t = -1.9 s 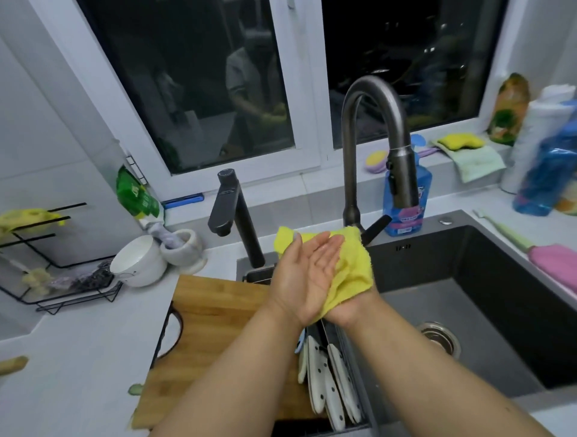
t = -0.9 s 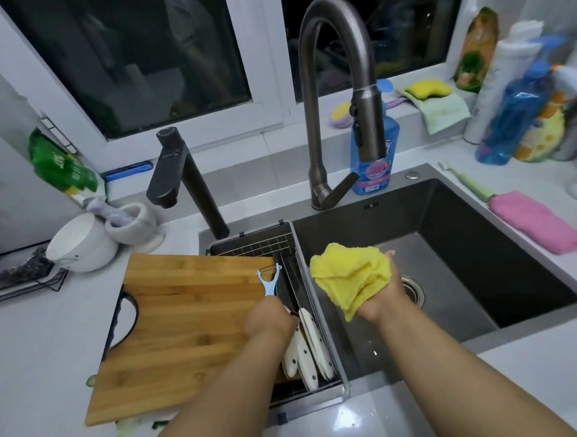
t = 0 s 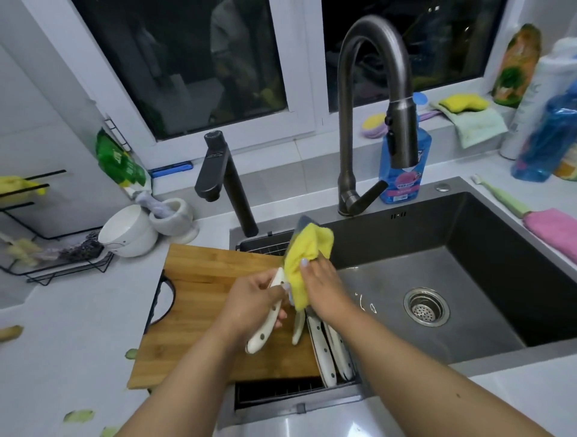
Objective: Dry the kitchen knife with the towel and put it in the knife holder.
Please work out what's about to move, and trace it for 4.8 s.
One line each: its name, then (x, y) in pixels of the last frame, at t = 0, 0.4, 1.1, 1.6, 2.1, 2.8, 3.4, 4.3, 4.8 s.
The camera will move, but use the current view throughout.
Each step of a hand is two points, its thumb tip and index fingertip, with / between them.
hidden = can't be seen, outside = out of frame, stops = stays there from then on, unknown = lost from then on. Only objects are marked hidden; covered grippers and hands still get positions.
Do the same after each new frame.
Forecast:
yellow towel: (307, 252) (335, 215) (344, 229) (313, 206) (350, 230) (294, 262) (289, 274) (226, 310) (226, 310)
white-handled broad kitchen knife: (285, 268) (293, 265) (300, 244) (288, 259) (272, 267) (257, 259) (222, 274) (71, 319) hidden
left hand: (288, 285)/(293, 274) (300, 283)/(307, 276) (295, 272)/(298, 244) (291, 264)/(305, 250) (262, 286)/(290, 263) (241, 260)/(255, 287) (199, 285)/(231, 306) (55, 321)/(103, 324) unknown
right hand: (303, 256)/(303, 243) (319, 223)/(330, 207) (369, 204)/(332, 199) (296, 220)/(298, 207) (355, 208)/(354, 215) (299, 238)/(286, 247) (297, 248)/(295, 255) (124, 295)/(98, 280) outside

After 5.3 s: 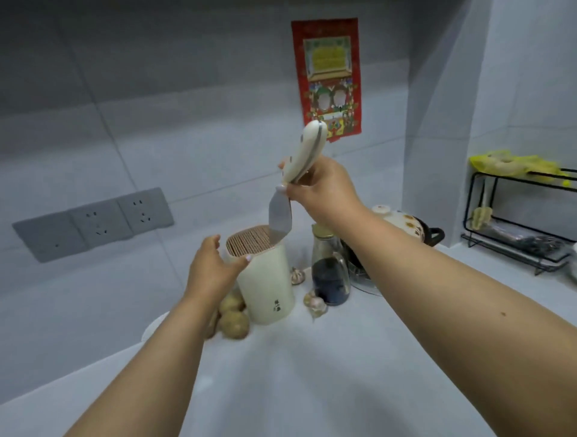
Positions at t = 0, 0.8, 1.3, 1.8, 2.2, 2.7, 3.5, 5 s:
white-handled broad kitchen knife: (288, 187) (231, 207) (229, 207) (235, 223) (236, 223) (233, 224) hidden hidden
left hand: (252, 254)/(217, 235) (252, 260)/(238, 244) (251, 263)/(235, 244) (251, 265)/(233, 244) (251, 265)/(227, 245) (301, 269)/(296, 293) outside outside
right hand: (277, 184)/(280, 165) (226, 212)/(224, 199) (227, 212)/(224, 204) (232, 236)/(234, 226) (233, 241)/(240, 231) (281, 232)/(286, 232) outside unknown

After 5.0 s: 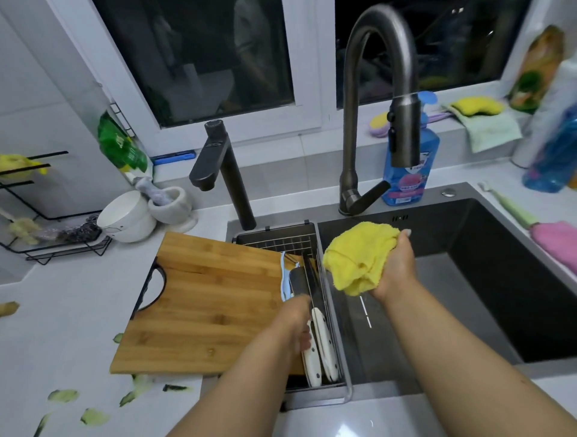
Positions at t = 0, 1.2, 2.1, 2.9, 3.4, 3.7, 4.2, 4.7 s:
yellow towel: (359, 257) (366, 265) (308, 233) (294, 247) (305, 240) (291, 232) (273, 225) (301, 236)
white-handled pointed knife: (317, 312) (325, 305) (286, 271) (266, 238) (267, 258) (252, 251) (261, 269) (238, 270)
left hand: (306, 299)/(313, 314) (324, 296)/(336, 308) (288, 289)/(294, 288) (267, 257)/(255, 231) (264, 282)/(255, 247) (247, 256)/(258, 253) (259, 264)/(267, 266) (230, 284)/(239, 295)
right hand: (399, 230)/(362, 233) (405, 240)/(370, 243) (310, 226)/(317, 218) (325, 210)/(274, 221) (332, 201)/(284, 213) (321, 208)/(285, 211) (265, 231)/(261, 221) (311, 208)/(296, 218)

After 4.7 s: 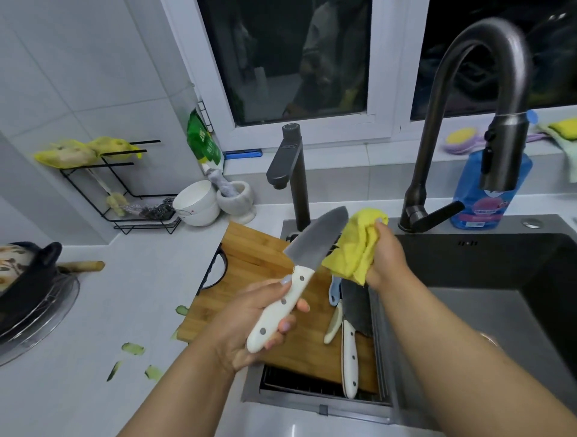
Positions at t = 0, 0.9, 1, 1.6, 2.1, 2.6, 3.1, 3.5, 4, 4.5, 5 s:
yellow towel: (355, 245) (309, 267) (295, 266) (283, 281) stops
white-handled pointed knife: (305, 268) (257, 253) (244, 254) (152, 258) outside hidden hidden hidden hidden outside outside
left hand: (297, 279)/(302, 292) (247, 253)/(263, 270) (240, 253)/(254, 267) (170, 259)/(187, 259) outside outside outside outside outside outside outside
right hand: (375, 218)/(356, 226) (326, 228)/(304, 239) (302, 230)/(290, 246) (153, 294)/(154, 260) outside outside outside outside outside outside outside

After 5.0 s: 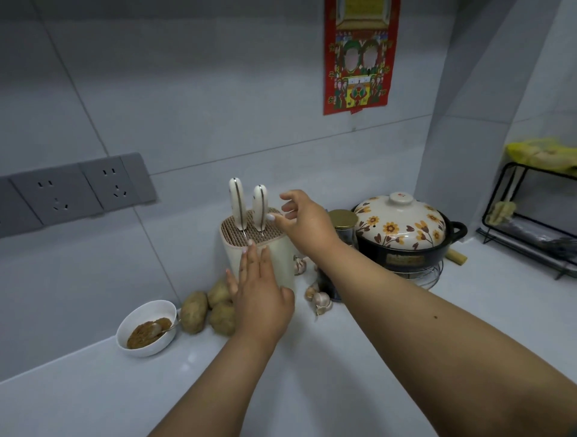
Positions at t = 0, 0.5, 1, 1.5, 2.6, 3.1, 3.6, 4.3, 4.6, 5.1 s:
left hand: (281, 282)/(261, 239) (428, 302)/(425, 263) outside outside unknown
right hand: (268, 213)/(281, 193) (432, 236)/(436, 228) outside outside unknown

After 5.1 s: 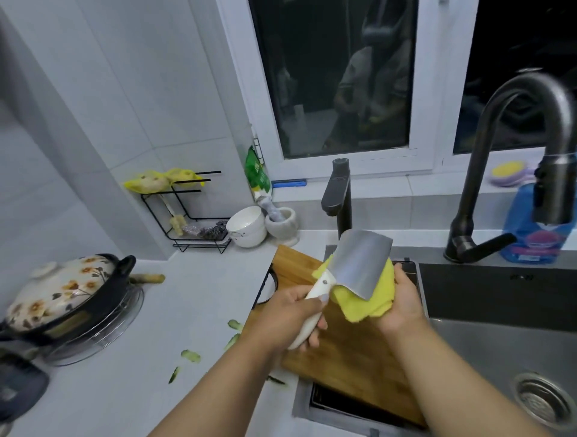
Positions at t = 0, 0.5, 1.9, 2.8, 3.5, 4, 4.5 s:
yellow towel: (368, 297) (329, 280) (277, 312) (304, 312) hidden hidden hidden
white-handled cleaver: (338, 275) (310, 321) (264, 285) (158, 311) outside outside outside
left hand: (325, 297)/(331, 297) (313, 310)/(321, 328) (247, 296)/(254, 318) (169, 284)/(178, 303) outside outside outside
right hand: (392, 263)/(363, 256) (331, 268)/(335, 250) (284, 285)/(286, 268) (177, 292)/(157, 284) outside outside outside

